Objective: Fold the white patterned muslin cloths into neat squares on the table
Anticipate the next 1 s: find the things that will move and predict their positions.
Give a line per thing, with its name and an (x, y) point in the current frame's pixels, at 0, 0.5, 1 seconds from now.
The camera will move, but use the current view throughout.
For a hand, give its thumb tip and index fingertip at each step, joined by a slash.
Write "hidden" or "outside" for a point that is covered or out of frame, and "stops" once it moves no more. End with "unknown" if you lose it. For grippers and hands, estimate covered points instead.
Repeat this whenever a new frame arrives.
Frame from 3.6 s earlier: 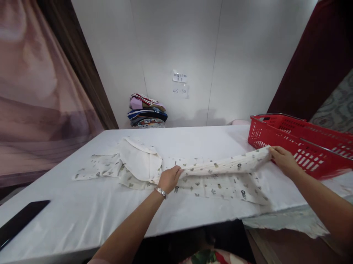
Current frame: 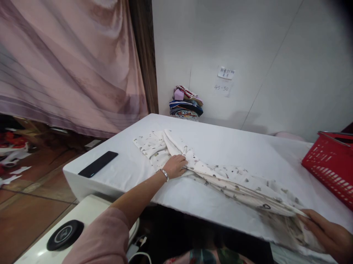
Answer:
white patterned muslin cloth: (215, 178) (216, 176) (244, 125)
left hand: (185, 169)/(187, 164) (185, 154)/(188, 153) (197, 62)/(191, 64)

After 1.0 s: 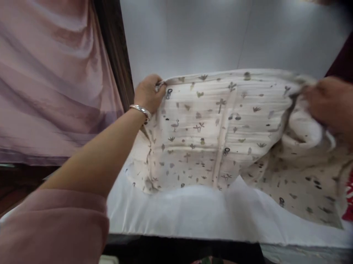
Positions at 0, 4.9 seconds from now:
white patterned muslin cloth: (215, 136) (206, 163)
left hand: (164, 85)/(160, 87) (175, 181)/(178, 181)

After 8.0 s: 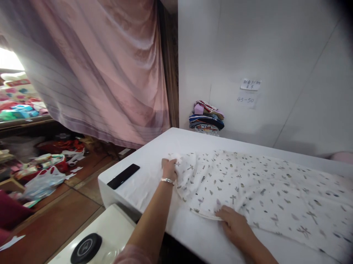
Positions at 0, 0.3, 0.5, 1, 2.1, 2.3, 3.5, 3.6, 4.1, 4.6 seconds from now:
white patterned muslin cloth: (251, 187) (270, 195) (277, 199) (288, 200) (287, 202) (288, 203) (289, 209) stops
left hand: (177, 159)/(176, 155) (229, 219)/(239, 212) (223, 218)/(231, 206) (224, 182)/(224, 179) (257, 235)/(257, 233) (256, 229)/(256, 231) (265, 251)/(273, 248) (266, 255)/(276, 252) outside/(284, 263) outside/(273, 261)

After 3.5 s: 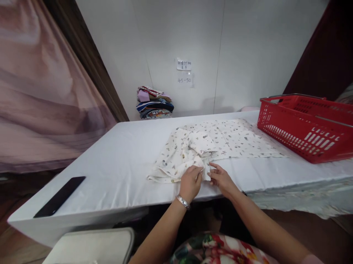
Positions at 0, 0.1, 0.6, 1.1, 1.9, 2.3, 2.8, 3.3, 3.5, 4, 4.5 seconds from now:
white patterned muslin cloth: (210, 144) (210, 145) (210, 145) (210, 145) (210, 141) (205, 141) (187, 144) (167, 141) (160, 145) (147, 149) (138, 160)
left hand: (202, 173)/(206, 170) (203, 175)/(207, 170) (203, 180)/(210, 173) (203, 183)/(207, 176) (162, 167)/(163, 161) (149, 155)/(149, 151) (121, 143)/(119, 139) (81, 138)/(76, 135) (68, 144)/(66, 143) (68, 170)/(60, 168) (73, 178)/(68, 174)
right hand: (208, 172)/(209, 164) (209, 173)/(209, 164) (210, 174)/(208, 165) (210, 176)/(207, 167) (215, 155)/(216, 146) (217, 151)/(215, 150) (204, 119)/(206, 120) (175, 85)/(173, 84) (157, 85)/(153, 85) (110, 105)/(110, 103) (106, 126)/(108, 122)

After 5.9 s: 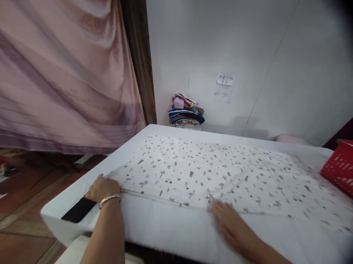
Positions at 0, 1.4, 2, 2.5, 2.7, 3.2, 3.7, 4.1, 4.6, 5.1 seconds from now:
white patterned muslin cloth: (215, 175) (227, 176) (219, 173) (216, 175) (212, 172) (215, 170) (217, 172) stops
left hand: (110, 179)/(103, 175) (209, 210)/(211, 205) (213, 203)/(216, 202) (223, 209)/(229, 205) (234, 209)/(239, 206) (247, 214)/(251, 215) (247, 213)/(252, 213) (251, 215)/(254, 216) (267, 221)/(262, 219) (271, 217)/(266, 220)
right hand: (222, 228)/(211, 210) (266, 213)/(255, 206) (295, 213)/(284, 210) (303, 222)/(287, 213) (317, 223)/(299, 208) (349, 229)/(335, 223) outside/(349, 219) outside outside outside/(351, 230)

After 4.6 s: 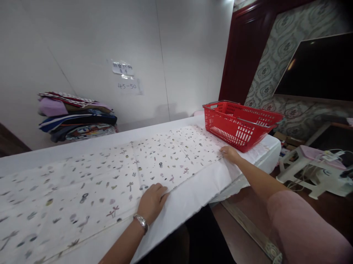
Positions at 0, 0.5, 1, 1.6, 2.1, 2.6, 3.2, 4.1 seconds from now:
white patterned muslin cloth: (122, 177) (123, 177) (123, 177) (124, 174) (125, 172) (125, 173) (124, 175) (140, 179)
left hand: (167, 193)/(167, 193) (170, 187)/(171, 191) (171, 190)/(173, 190) (171, 189)/(173, 188) (171, 189)/(173, 188) (171, 189)/(173, 188) (171, 189)/(174, 190) (142, 215)/(145, 214)
right hand: (225, 153)/(220, 151) (218, 157)/(216, 158) (220, 157)/(218, 159) (236, 150)/(236, 150) unknown

